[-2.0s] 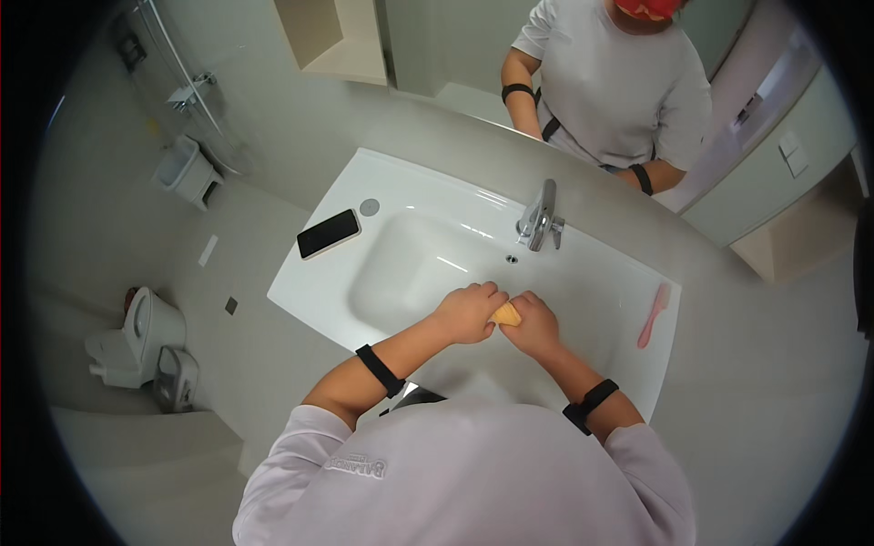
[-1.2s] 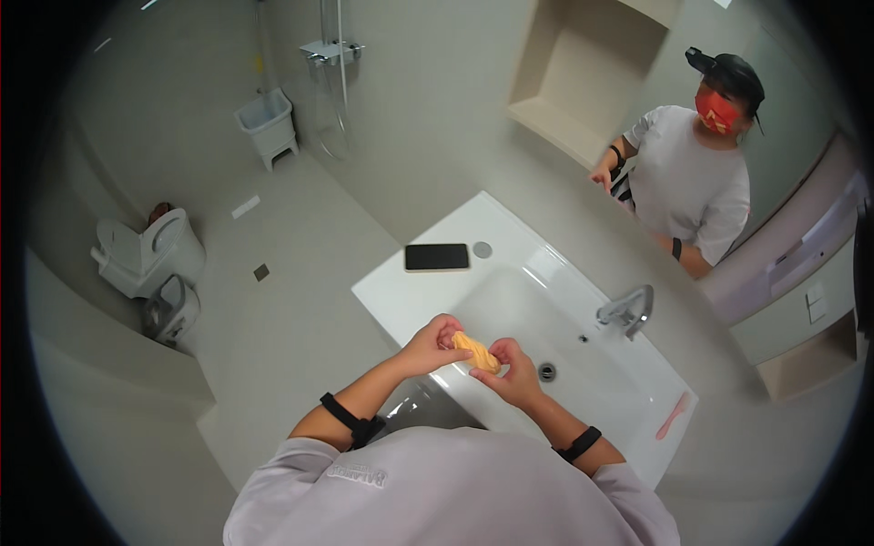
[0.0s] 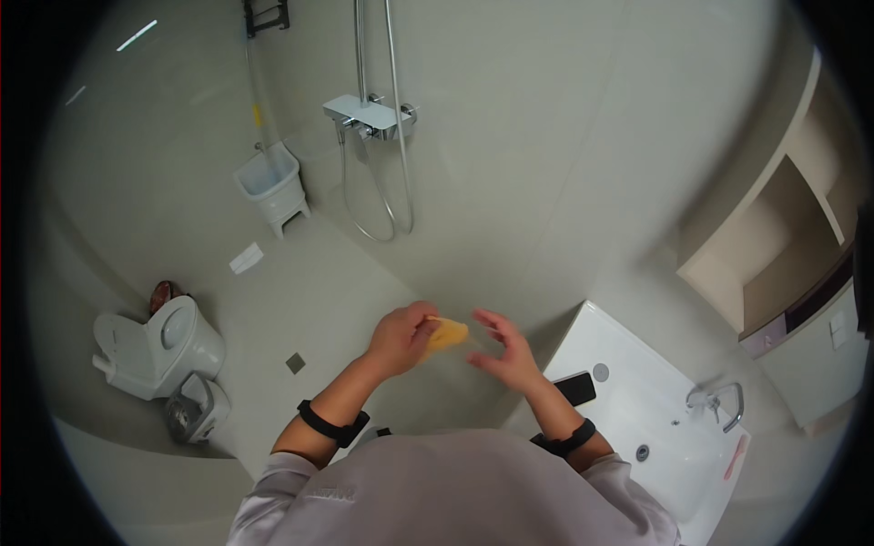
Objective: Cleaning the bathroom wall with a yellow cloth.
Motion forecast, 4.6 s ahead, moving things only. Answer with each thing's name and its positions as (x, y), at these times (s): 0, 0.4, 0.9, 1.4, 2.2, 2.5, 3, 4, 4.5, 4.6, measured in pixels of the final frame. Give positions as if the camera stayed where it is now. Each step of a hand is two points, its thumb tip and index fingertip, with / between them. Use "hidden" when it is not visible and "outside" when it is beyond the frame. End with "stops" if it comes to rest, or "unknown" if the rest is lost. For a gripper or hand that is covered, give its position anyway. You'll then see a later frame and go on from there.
yellow cloth: (445, 333) (428, 295) (421, 256) (483, 245) (556, 232) (601, 260) (699, 124) (692, 21) (731, 110) (721, 124)
left hand: (431, 314)/(430, 310) (420, 268)/(420, 264) (417, 259)/(420, 250) (478, 222)/(484, 225) (560, 220)/(568, 214) (557, 254)/(580, 246) (505, 231)/(526, 214) (503, 210)/(517, 188) (451, 225)/(461, 210) (448, 226)/(458, 211)
right hand: (472, 338)/(479, 313) (435, 311)/(443, 307) (429, 265)/(443, 263) (502, 261)/(511, 256) (597, 265)/(602, 270) (601, 254)/(616, 257) (673, 113)/(711, 112) (651, 4)/outside (714, 72)/(757, 84) (703, 95)/(745, 105)

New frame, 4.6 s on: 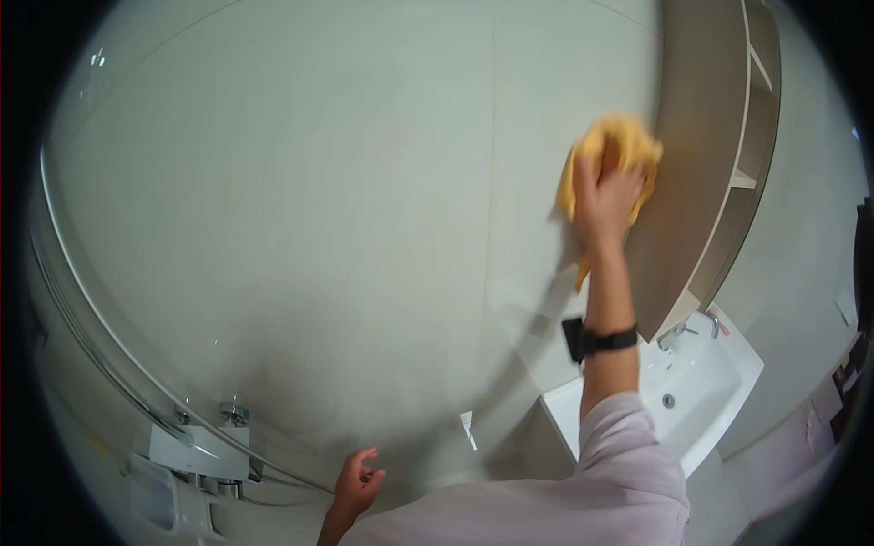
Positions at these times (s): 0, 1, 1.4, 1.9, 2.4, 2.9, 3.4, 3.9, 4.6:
yellow cloth: (610, 168) (621, 175) (615, 213) (617, 145) (624, 121) (542, 41) (378, 82) (465, 141) (476, 86)
right hand: (581, 146)/(618, 121) (586, 168)/(617, 137) (581, 205)/(610, 173) (579, 133)/(611, 105) (576, 105)/(610, 74) outside (316, 103)/(360, 43) (399, 155)/(445, 110) (402, 107)/(438, 49)

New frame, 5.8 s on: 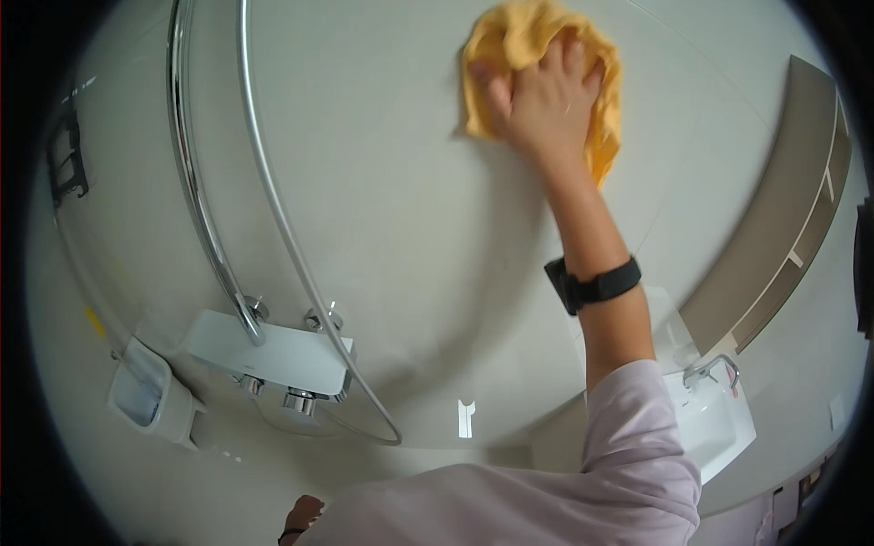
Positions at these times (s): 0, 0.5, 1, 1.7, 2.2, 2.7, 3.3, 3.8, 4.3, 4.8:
yellow cloth: (542, 81) (496, 218) (492, 39) (445, 141) (456, 91) (343, 46) (474, 6) (307, 117) (423, 31) (342, 224)
left hand: (326, 506)/(321, 499) (306, 497)/(306, 499) (321, 509)/(322, 509) (205, 358)/(191, 343) (247, 346)/(238, 326) (241, 350)/(238, 333) (244, 353)/(242, 338) (242, 353)/(241, 337) (240, 350)/(239, 334) (234, 352)/(235, 337)
right hand: (484, 68)/(527, 55) (452, 227)/(480, 193) (420, 27)/(469, 5) (385, 141)/(424, 128) (390, 85)/(446, 76) (281, 60)/(312, 27) outside (268, 139)/(269, 102) (356, 51)/outside (312, 235)/(305, 216)

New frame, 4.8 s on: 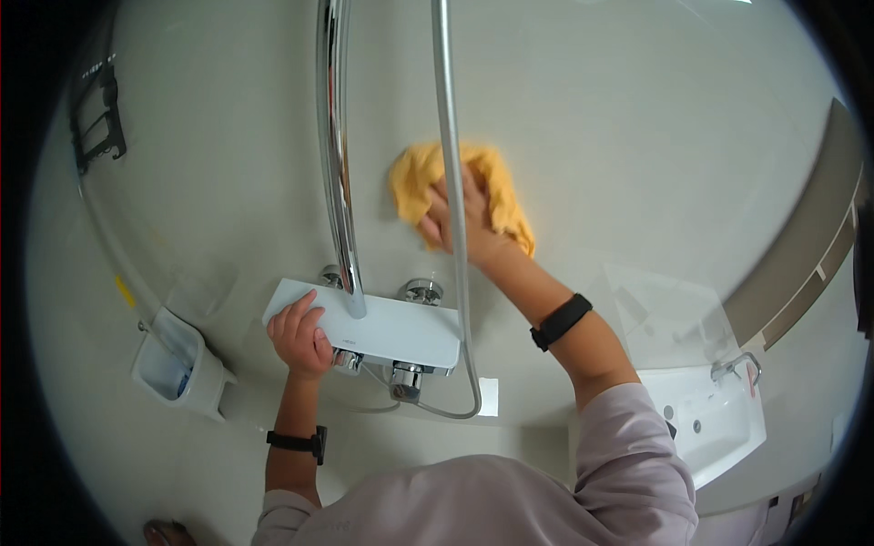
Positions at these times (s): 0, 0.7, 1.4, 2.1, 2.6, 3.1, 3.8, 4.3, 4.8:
yellow cloth: (460, 195) (602, 147) (563, 280) (536, 18) outside outside outside outside outside
left hand: (319, 323)/(319, 307) (318, 321)/(318, 304) (316, 320)/(315, 302) (323, 319)/(316, 300) (291, 111)/(300, 77) (409, 15)/outside outside (428, 28)/outside outside
right hand: (424, 204)/(423, 183) (563, 147)/(584, 128) (534, 290)/(546, 283) (470, 15)/outside outside outside outside outside (478, 13)/outside

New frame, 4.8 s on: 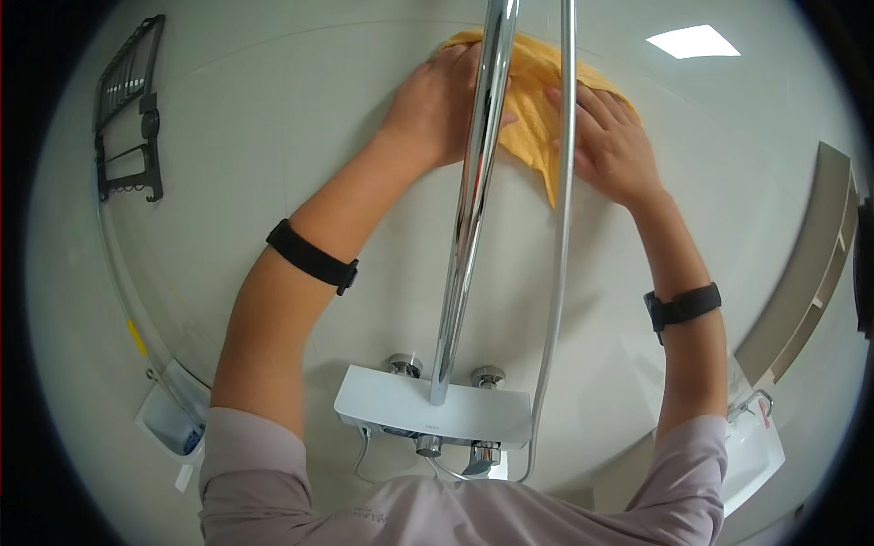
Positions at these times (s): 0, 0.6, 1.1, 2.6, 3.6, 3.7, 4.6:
yellow cloth: (537, 102) (524, 106) (447, 65) (360, 141) (352, 230) (350, 249) (439, 248)
left hand: (505, 112)/(504, 71) (537, 130)/(543, 77) (488, 79)/(485, 41) (383, 153)/(375, 110) (374, 243)/(370, 207) (371, 257)/(367, 223) (454, 273)/(463, 240)
right hand: (562, 133)/(556, 88) (543, 137)/(535, 90) (642, 186)/(643, 153) (485, 330)/(499, 317) (498, 423)/(499, 421) (501, 427)/(502, 425) (528, 461)/(531, 458)

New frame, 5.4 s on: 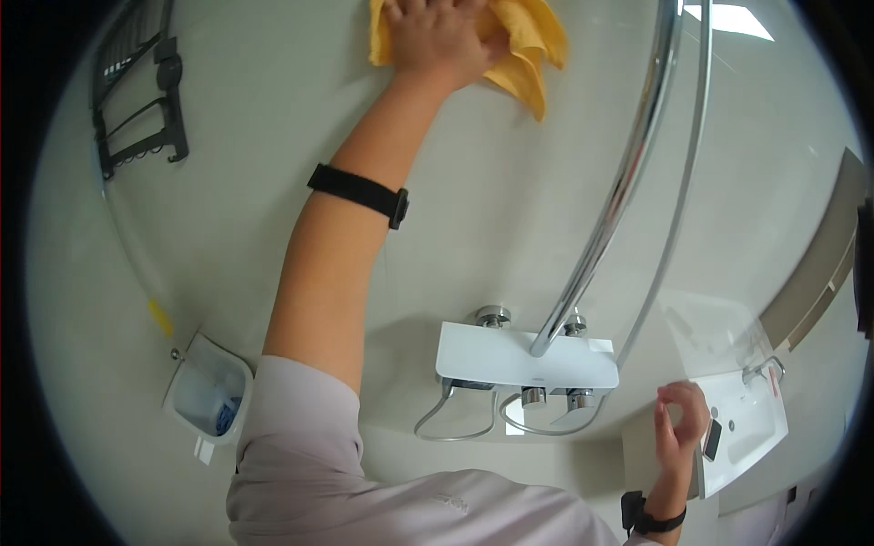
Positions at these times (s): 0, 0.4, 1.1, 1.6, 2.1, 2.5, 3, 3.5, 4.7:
yellow cloth: (471, 33) (430, 174) (426, 240) (451, 223) (434, 285) (520, 263) (534, 248) (405, 266) (424, 239)
left hand: (498, 40)/(481, 4) (449, 183)/(446, 145) (446, 240)/(442, 209) (482, 241)/(478, 207) (445, 303)/(458, 275) (522, 286)/(542, 268) (546, 272)/(570, 251) (426, 274)/(419, 242) (440, 248)/(441, 215)
right hand: (658, 402)/(663, 393) (638, 375)/(644, 366) (649, 383)/(652, 377) (636, 387)/(638, 381) (644, 406)/(645, 401) (652, 410)/(652, 408) (658, 418)/(660, 418) (650, 409)/(651, 407) (649, 439)/(652, 438)

